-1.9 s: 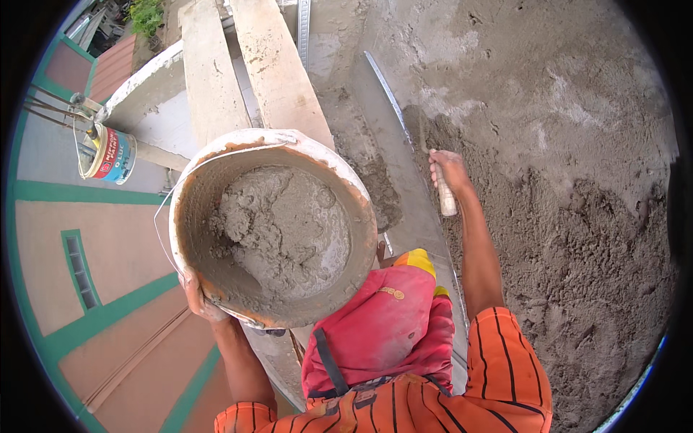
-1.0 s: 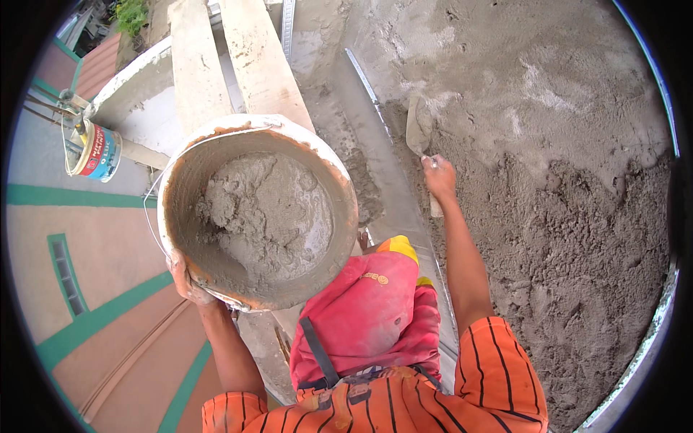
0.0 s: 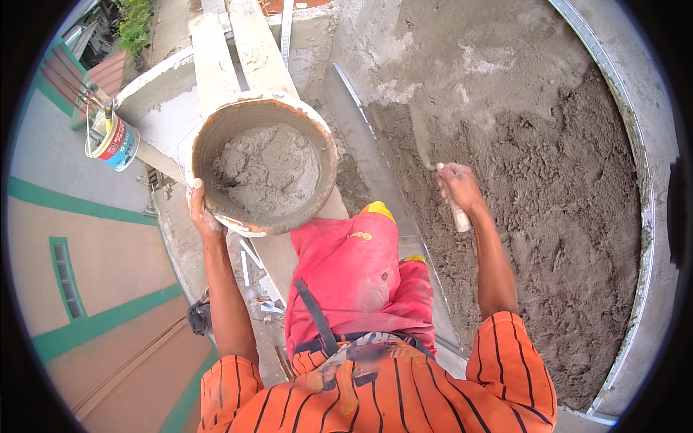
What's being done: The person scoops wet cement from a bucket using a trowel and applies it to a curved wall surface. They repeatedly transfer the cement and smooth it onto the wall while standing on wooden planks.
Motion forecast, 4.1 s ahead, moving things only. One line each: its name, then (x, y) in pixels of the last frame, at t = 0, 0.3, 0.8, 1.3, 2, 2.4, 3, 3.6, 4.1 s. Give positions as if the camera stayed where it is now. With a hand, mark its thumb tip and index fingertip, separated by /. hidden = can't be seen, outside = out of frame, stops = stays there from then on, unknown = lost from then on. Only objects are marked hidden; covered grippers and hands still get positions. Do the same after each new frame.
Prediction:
white cement bucket: (264, 166) (284, 163) (301, 170) (281, 167) (256, 168) (261, 164) (256, 166) (255, 165) (288, 161)
wooden-handled trowel: (429, 160) (399, 170) (327, 187) (321, 165) (556, 185) (429, 153) (531, 175) (381, 301) (415, 169)
left hand: (197, 184)/(204, 169) (234, 165)/(234, 145) (275, 174)/(259, 143) (228, 177)/(226, 160) (190, 186)/(201, 171) (194, 179)/(206, 165) (192, 182)/(202, 168) (192, 182)/(201, 169) (236, 164)/(236, 146)
right hand: (438, 167)/(439, 180) (437, 193)/(445, 197) (349, 196)/(358, 193) (356, 197)/(371, 192) (562, 203)/(546, 215) (436, 162)/(439, 171) (538, 195)/(533, 204) (463, 287)/(455, 272) (452, 200)/(462, 203)

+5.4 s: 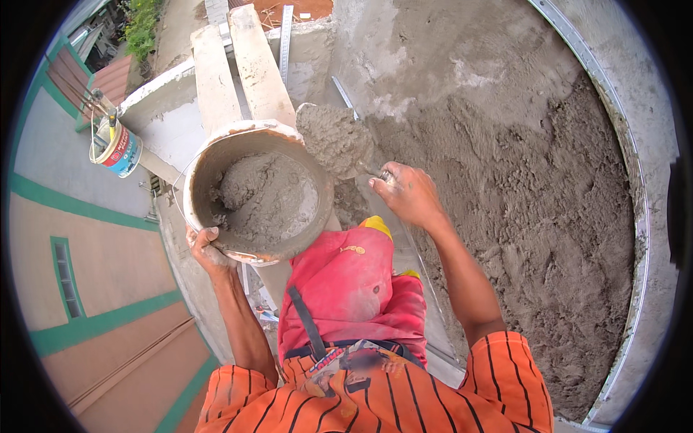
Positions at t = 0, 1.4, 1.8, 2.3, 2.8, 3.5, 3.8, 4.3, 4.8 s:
white cement bucket: (258, 192) (258, 228) (259, 221) (258, 203) (256, 198) (294, 193) (292, 184) (274, 186) (250, 192)
wooden-handled trowel: (346, 154) (365, 141) (369, 136) (398, 122) (396, 131) (307, 216) (317, 206) (316, 189) (292, 178)
left hand: (213, 231)/(202, 203) (200, 267)/(194, 251) (204, 264)/(200, 247) (204, 242)/(197, 226) (205, 236)/(199, 217) (285, 205)/(269, 165) (267, 192)/(251, 160) (237, 210)/(227, 177) (202, 220)/(202, 200)
right hand: (374, 183)/(387, 180) (359, 148)/(368, 153) (371, 146)/(378, 152) (398, 138)/(408, 140) (397, 133)/(397, 142) (326, 224)/(339, 225) (337, 213)/(351, 218) (346, 215)/(355, 205) (329, 202)/(342, 198)

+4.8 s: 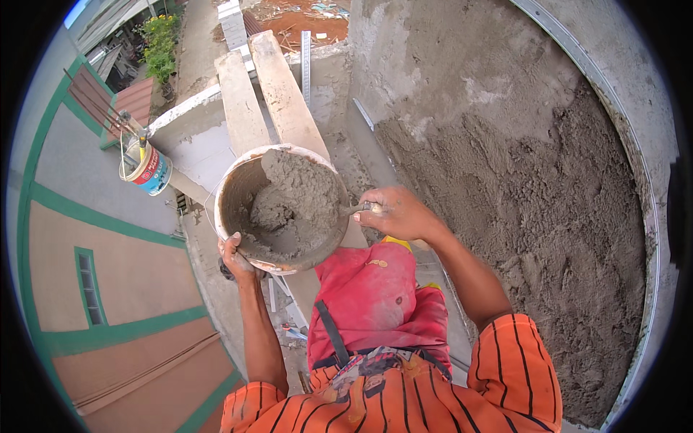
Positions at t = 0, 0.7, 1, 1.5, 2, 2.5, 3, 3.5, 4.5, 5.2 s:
white cement bucket: (281, 210) (311, 201) (316, 204) (299, 209) (314, 206) (323, 206) (315, 207) (285, 210) (325, 203) (318, 197)
wooden-handled trowel: (323, 197) (474, 184) (408, 169) (415, 165) (461, 167) (506, 191) (530, 195) (343, 192) (345, 225) (347, 209)
left hand: (236, 235)/(235, 216) (274, 220)/(263, 193) (284, 227)/(273, 197) (255, 235)/(250, 213) (278, 231)/(269, 202) (296, 229)/(281, 192) (287, 231)/(270, 194) (242, 236)/(235, 214) (308, 206)/(292, 174) (295, 205)/(280, 179)
right hand: (357, 218)/(369, 215) (485, 198)/(482, 210) (415, 179)/(419, 183) (422, 176)/(428, 180) (468, 186)/(470, 188) (513, 218)/(515, 221) (540, 227)/(546, 227) (392, 204)/(391, 210) (367, 238)/(376, 238) (374, 230)/(381, 222)

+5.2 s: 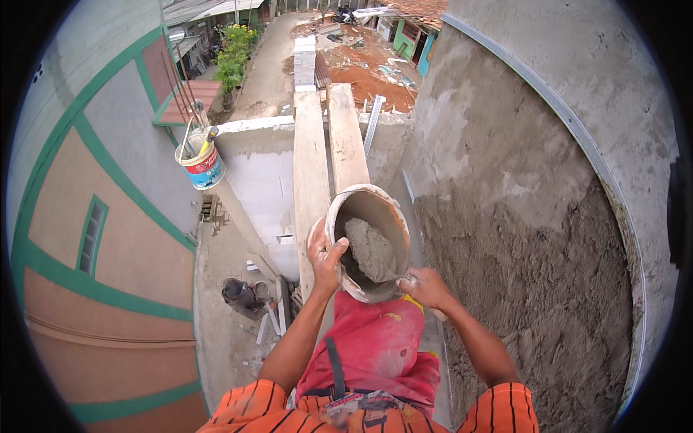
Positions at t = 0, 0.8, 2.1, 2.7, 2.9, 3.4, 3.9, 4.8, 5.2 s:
white cement bucket: (363, 242) (324, 244) (327, 246) (330, 243) (329, 244) (314, 264) stops
wooden-handled trowel: (380, 262) (385, 234) (432, 217) (470, 208) (478, 208) (459, 229) (450, 255) (455, 277) (455, 279)
left hand: (344, 243)/(335, 219) (277, 247)/(280, 235) (281, 255)/(282, 238) (285, 251)/(286, 233) (287, 257)/(286, 232) (270, 283)/(270, 251) (266, 276)/(265, 253) stops
right hand: (399, 285)/(405, 280) (417, 257)/(430, 253) (437, 223)/(442, 228) (470, 218)/(475, 224) (480, 223)/(486, 228) (470, 248)/(479, 247) (461, 276)/(471, 273) (467, 298)/(477, 296) (467, 301)/(477, 298)

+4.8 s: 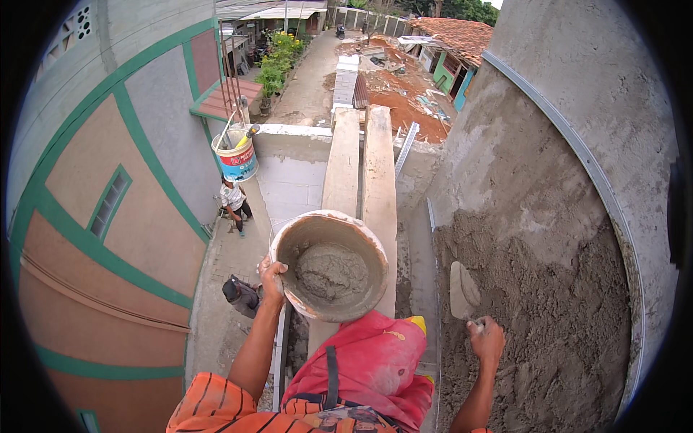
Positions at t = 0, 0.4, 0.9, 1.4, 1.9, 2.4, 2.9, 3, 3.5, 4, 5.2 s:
white cement bucket: (328, 266) (328, 265) (329, 266) (329, 264) (327, 265) (324, 265) (330, 265) (355, 263) (373, 271) (372, 255) (336, 257)
wooden-handled trowel: (463, 303) (463, 305) (466, 312) (462, 311) (459, 312) (419, 289) (545, 278) (523, 275) (365, 303) (391, 282) (432, 226)
left hand: (282, 268)/(284, 249) (282, 268)/(285, 248) (283, 267)/(285, 246) (283, 267)/(286, 248) (281, 268)/(283, 247) (276, 265)/(279, 246) (288, 264)/(291, 243) (314, 258)/(319, 235) (358, 256)/(365, 228) (348, 240)/(352, 215) (299, 230)/(302, 219)
right hand: (471, 325)/(481, 324) (471, 328)/(481, 327) (474, 333)/(484, 332) (471, 333)/(480, 330) (469, 334)/(479, 331) (443, 319)/(453, 313) (535, 295)/(526, 302) (524, 305)/(522, 310) (384, 318)/(393, 321) (406, 303)/(412, 303) (434, 232)/(433, 239)

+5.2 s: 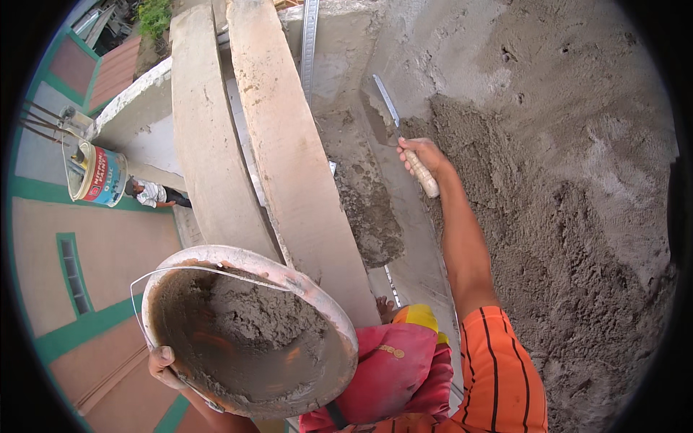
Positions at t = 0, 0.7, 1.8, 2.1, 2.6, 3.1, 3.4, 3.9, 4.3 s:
white cement bucket: (249, 330) (253, 345) (245, 329) (247, 331) (277, 351) (312, 370) (313, 366) (263, 293) (259, 323)
wooden-handled trowel: (392, 135) (388, 143) (454, 161) (377, 158) (408, 291) (349, 342) (353, 321) outside (538, 179)
left hand: (170, 351)/(165, 304) (161, 371)/(153, 329) (168, 350)/(176, 296) (169, 349)/(172, 295) (220, 345)/(210, 273) (282, 373)/(267, 310) (256, 369)/(242, 312) (186, 313)/(180, 280) (184, 336)/(177, 287)
right hand: (399, 144)/(399, 156) (385, 151)/(394, 153) (461, 202)/(473, 195) (407, 169)/(405, 174) (473, 316)/(490, 301) (383, 360)/(396, 348) (393, 353)/(405, 342) outside/(317, 426) (534, 178)/(526, 195)

